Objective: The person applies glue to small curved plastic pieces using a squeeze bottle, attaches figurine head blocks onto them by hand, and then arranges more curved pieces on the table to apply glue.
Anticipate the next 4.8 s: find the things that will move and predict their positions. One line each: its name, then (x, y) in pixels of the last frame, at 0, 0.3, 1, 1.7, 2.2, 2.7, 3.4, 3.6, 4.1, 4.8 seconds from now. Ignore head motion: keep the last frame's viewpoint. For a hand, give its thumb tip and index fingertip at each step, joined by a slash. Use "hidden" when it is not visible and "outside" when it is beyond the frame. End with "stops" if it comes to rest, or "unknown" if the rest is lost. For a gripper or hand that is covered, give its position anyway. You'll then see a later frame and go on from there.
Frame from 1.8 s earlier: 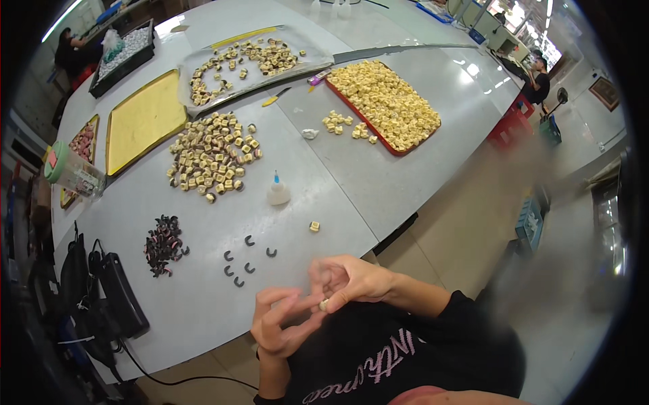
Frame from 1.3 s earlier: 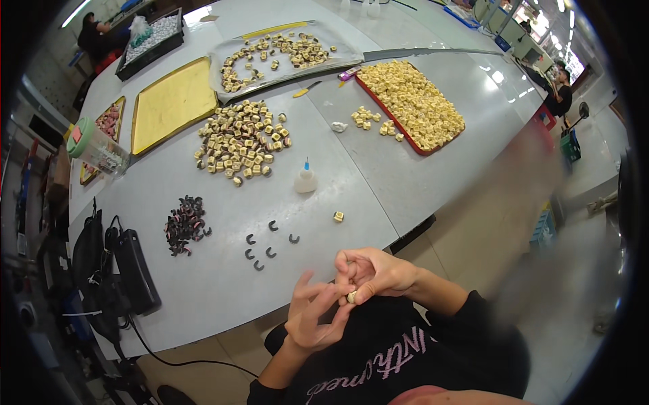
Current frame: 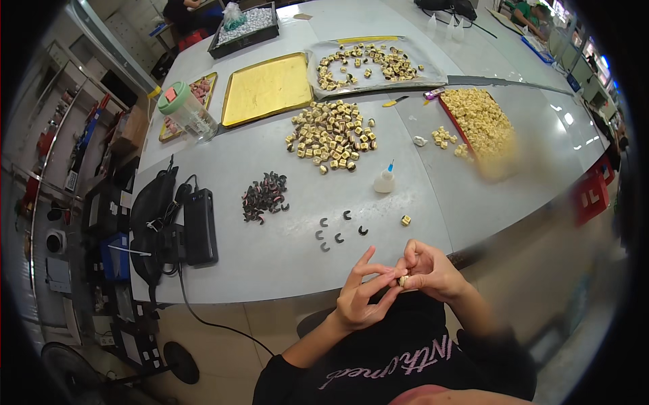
cream figurine head block: (403, 280) (404, 281) (419, 252) (426, 194) stops
cream figurine head block: hidden hidden hidden hidden hidden (457, 140) (384, 256) (386, 258) (384, 270) (400, 289)
black curved plastic piece: (324, 247) (324, 247) (324, 247) (324, 247) (324, 247) (329, 248) (377, 256) (383, 257) hidden hidden
left hand: (398, 285)/(393, 273) (399, 285)/(393, 276) (378, 278)/(376, 279) (307, 255)/(306, 243) (321, 259)/(315, 245) (327, 257)/(313, 232) (372, 265)/(357, 243) (377, 267)/(364, 244) (379, 277)/(367, 255) (400, 308)/(372, 283)
right hand: (405, 283)/(413, 264) (406, 286)/(408, 264) (417, 260)/(420, 246) (445, 155)/(446, 147) (445, 146)/(445, 140) (460, 144)/(456, 140) (387, 257)/(380, 242) (390, 259)/(384, 241) (384, 274)/(372, 243) (402, 298)/(406, 256)

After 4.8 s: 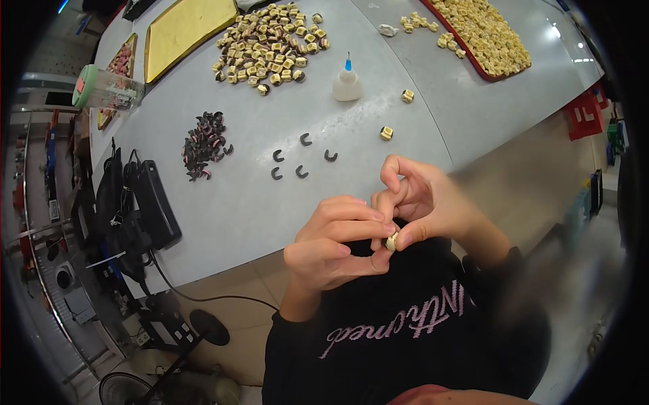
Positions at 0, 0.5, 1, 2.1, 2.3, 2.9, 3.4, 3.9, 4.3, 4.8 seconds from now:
cream figurine head block: (391, 242) (394, 240) (413, 107) (394, 112) stops
cream figurine head block: hidden hidden hidden (407, 24) (406, 21) (359, 164) (354, 190) (370, 210) (379, 229) (406, 141)
black curved plastic piece: (276, 173) (276, 173) (276, 173) (283, 172) (283, 180) (334, 185) (346, 195) hidden hidden hidden
left hand: (397, 253)/(349, 242) (396, 246)/(350, 245) (273, 191)/(250, 177) (286, 180)/(269, 153) (288, 186)/(265, 161) (346, 189)/(285, 177) (353, 198)/(298, 191) (369, 214)/(328, 202) (377, 231)/(336, 238) (334, 198)/(293, 202)
right hand: (397, 251)/(395, 186) (399, 250)/(398, 191) (416, 121)/(418, 111) (411, 37)/(417, 34) (417, 32)/(416, 21) (362, 163)/(353, 137) (358, 194)/(332, 157) (374, 216)/(361, 164) (388, 237)/(373, 175) (406, 157)/(415, 133)

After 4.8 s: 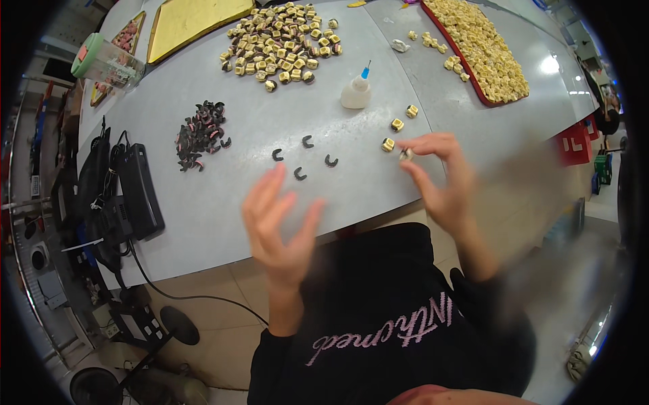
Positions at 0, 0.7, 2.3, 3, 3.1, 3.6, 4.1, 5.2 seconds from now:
cream figurine head block: (406, 154) (412, 131) stops
cream figurine head block: hidden hidden (356, 222) (373, 245) (373, 245) (402, 132) stops
black curved plastic piece: (300, 174) (303, 179) (356, 225) hidden hidden hidden hidden hidden
black curved plastic piece: (331, 161) (331, 161) (331, 161) (331, 161) (331, 161) (331, 161) (324, 163) (371, 178)
left hand: (328, 204)/(290, 203) (301, 190)/(274, 168) (360, 231)/(314, 222) (378, 270)/(331, 262) (380, 270)/(334, 261) (330, 178)/(313, 157) (323, 171)/(301, 149) (374, 189)/(342, 172)
right hand: (402, 170)/(416, 147) (455, 70)/(458, 61) (369, 220)/(350, 185) (381, 262)/(386, 197) (385, 261)/(386, 196) (405, 140)/(405, 130) (439, 54)/(440, 48) (388, 177)/(387, 146)

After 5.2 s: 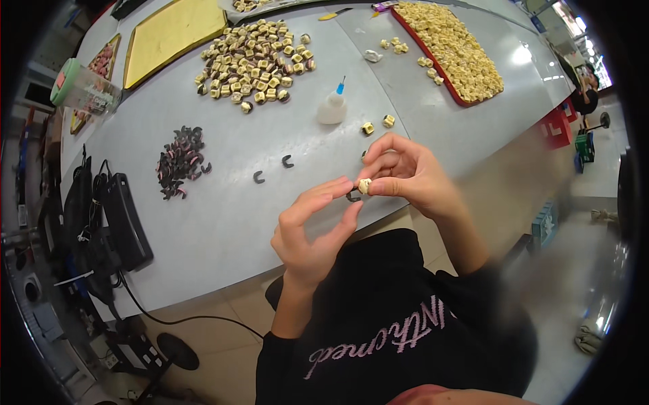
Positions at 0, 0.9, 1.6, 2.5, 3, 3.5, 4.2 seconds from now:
cream figurine head block: (365, 185) (368, 207) (368, 226) (369, 162) (353, 166) stops
black curved plastic piece: (287, 161) (287, 161) (287, 161) (287, 161) (287, 167) (299, 181) (327, 196)
left hand: (356, 203)/(324, 191) (366, 213)/(339, 202) (366, 232)/(325, 221) (290, 182)/(282, 155) (288, 176)/(280, 160) (298, 190)/(290, 174) (328, 201)/(319, 191)
right hand: (369, 190)/(366, 160) (374, 210)/(363, 169) (371, 233)/(367, 191) (378, 169)/(371, 158) (404, 132)/(401, 120) (385, 49)/(397, 45) (378, 156)/(367, 139)

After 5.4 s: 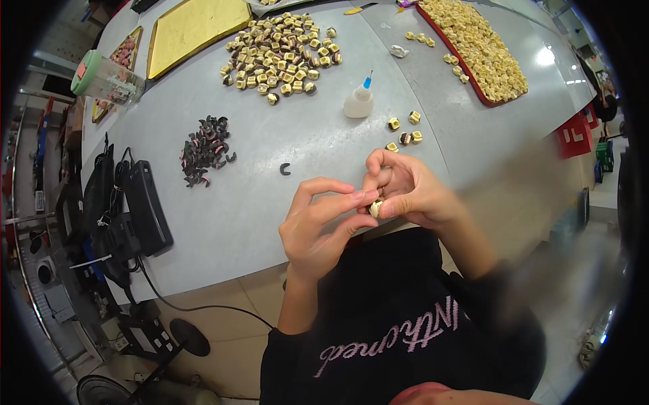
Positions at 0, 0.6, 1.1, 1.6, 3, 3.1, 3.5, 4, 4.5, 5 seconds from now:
cream figurine head block: (376, 209) (387, 221) (404, 134) (386, 134) stops
cream figurine head block: hidden hidden hidden hidden (378, 172) (372, 177) (358, 190) (370, 214) (394, 225) (410, 159)
black curved plastic piece: (285, 169) (285, 169) (285, 169) (281, 166) (356, 187) (356, 188) (351, 194) hidden hidden hidden
left hand: (375, 217)/(357, 192) (384, 225)/(360, 187) (289, 186)/(271, 154) (279, 178)/(267, 152) (357, 192)/(343, 177) (360, 194)/(344, 180) (357, 199)/(338, 185) (357, 210)/(358, 205) (378, 219)/(371, 219) (374, 203)/(377, 194)
right hand: (382, 214)/(370, 173) (393, 227)/(394, 179) (405, 148)/(404, 127) (439, 74)/(438, 65) (384, 181)/(388, 170) (375, 187)/(380, 176) (368, 197)/(366, 189) (371, 218)/(356, 180) (400, 230)/(393, 180) (406, 172)/(414, 146)

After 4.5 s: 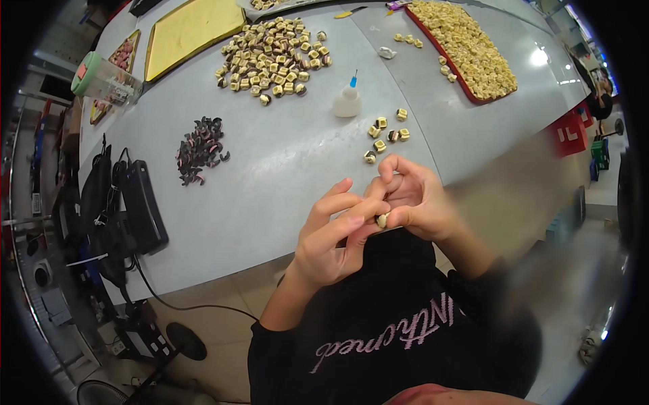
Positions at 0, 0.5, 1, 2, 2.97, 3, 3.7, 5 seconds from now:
cream figurine head block: (382, 220) (398, 156) hidden hidden hidden hidden hidden hidden
left hand: (367, 215)/(358, 212) (363, 200)/(365, 190) (362, 202)/(365, 190) (363, 200)/(362, 190) (211, 213)/(203, 201) (204, 212)/(196, 200) (427, 363)/(469, 301) (450, 318)/(492, 283)
right hand: (388, 223)/(381, 177) (395, 169)/(402, 143) (353, 158)/(359, 126) (344, 22)/(331, 18) (368, 116)/(346, 75) (366, 127)/(344, 81) (357, 121)/(357, 107) (358, 122)/(359, 107)

